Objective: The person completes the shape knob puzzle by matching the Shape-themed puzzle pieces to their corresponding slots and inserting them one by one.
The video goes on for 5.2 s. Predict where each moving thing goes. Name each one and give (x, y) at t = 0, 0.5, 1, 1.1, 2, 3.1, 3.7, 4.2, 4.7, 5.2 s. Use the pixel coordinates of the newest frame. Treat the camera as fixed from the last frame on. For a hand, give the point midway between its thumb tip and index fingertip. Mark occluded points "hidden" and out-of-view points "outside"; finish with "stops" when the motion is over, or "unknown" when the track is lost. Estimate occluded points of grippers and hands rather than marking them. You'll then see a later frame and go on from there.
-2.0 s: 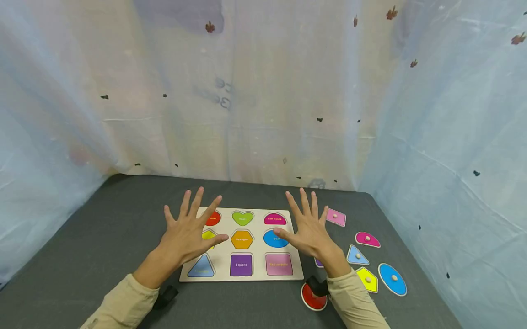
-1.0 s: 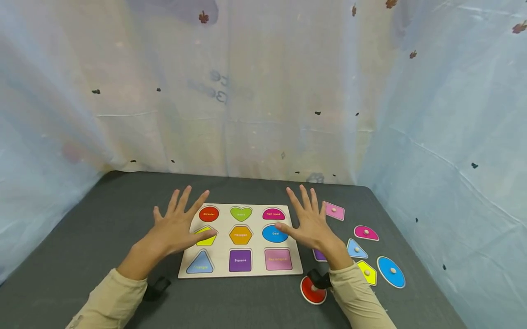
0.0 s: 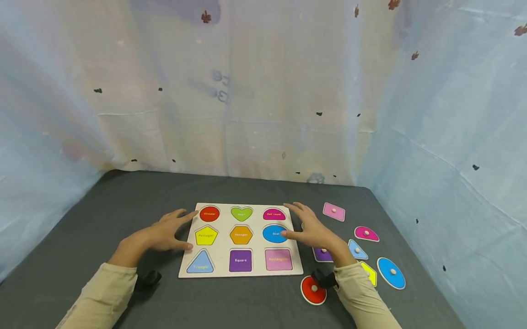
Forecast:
red circle puzzle piece: (314, 290) (314, 290) (314, 290) (314, 290) (313, 290) (272, 232) (240, 215) (221, 210) (213, 209) (211, 212)
right hand: (279, 221) (289, 232) (301, 256) (304, 264) (310, 292) (268, 232) (234, 215) (216, 209) (208, 207) (207, 210)

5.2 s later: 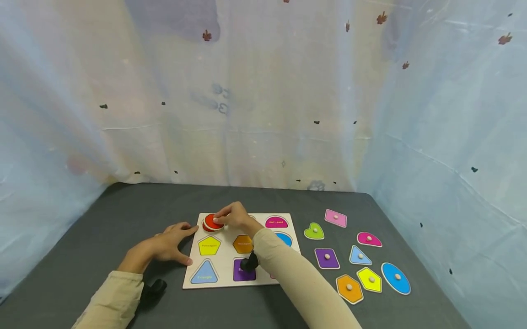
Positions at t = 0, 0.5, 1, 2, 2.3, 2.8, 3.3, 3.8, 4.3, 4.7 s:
right hand: (210, 220) (207, 220) (207, 223) (206, 222) (207, 221) (206, 220) (210, 217) (225, 211) (249, 204) (263, 206)

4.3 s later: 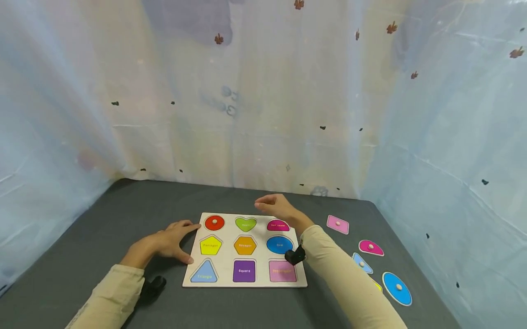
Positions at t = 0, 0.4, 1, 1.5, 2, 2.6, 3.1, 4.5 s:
green heart puzzle piece: (315, 237) (315, 237) (315, 237) (315, 237) (315, 237) (315, 238) (314, 238) (300, 223)
right hand: (251, 206) (265, 209) (289, 212) (304, 222) (313, 232) (313, 235) (313, 236) (299, 221)

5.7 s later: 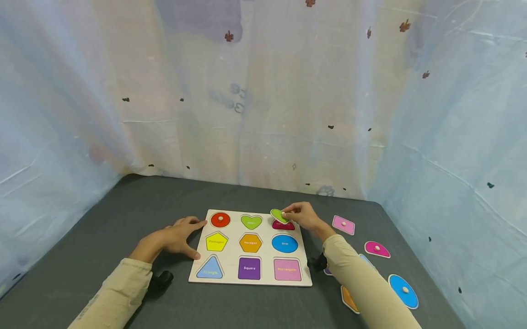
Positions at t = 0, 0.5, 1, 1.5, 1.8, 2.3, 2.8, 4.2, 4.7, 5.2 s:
green heart puzzle piece: (280, 217) (271, 217) (262, 217) (255, 218) (253, 219) stops
right hand: (279, 215) (270, 216) (262, 217) (254, 218) (251, 218) (248, 220) (248, 221) (247, 221) (250, 213) (264, 209)

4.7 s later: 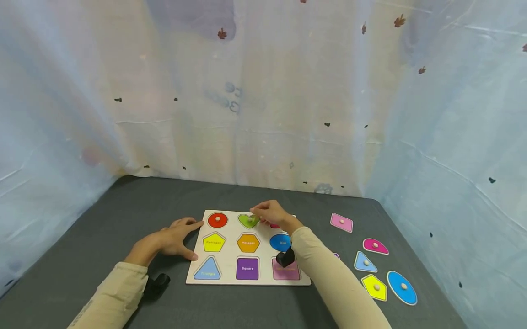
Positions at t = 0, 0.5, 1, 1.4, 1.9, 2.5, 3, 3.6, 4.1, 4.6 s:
right hand: (247, 213) (262, 209) (278, 208) (292, 209) (311, 212) (334, 217) (349, 222) (362, 226) (368, 236) (369, 241)

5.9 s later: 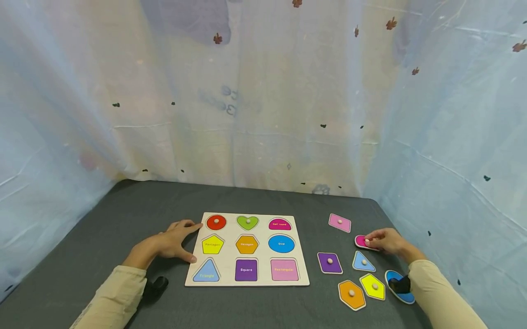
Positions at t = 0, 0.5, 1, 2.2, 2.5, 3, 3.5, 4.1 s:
magenta half-round puzzle piece: (367, 242) (358, 240) (350, 236) (318, 222) (311, 221) (299, 217) (289, 215) (281, 220)
right hand: (364, 243) (354, 240) (345, 236) (314, 223) (307, 221) (295, 218) (285, 217) (277, 221)

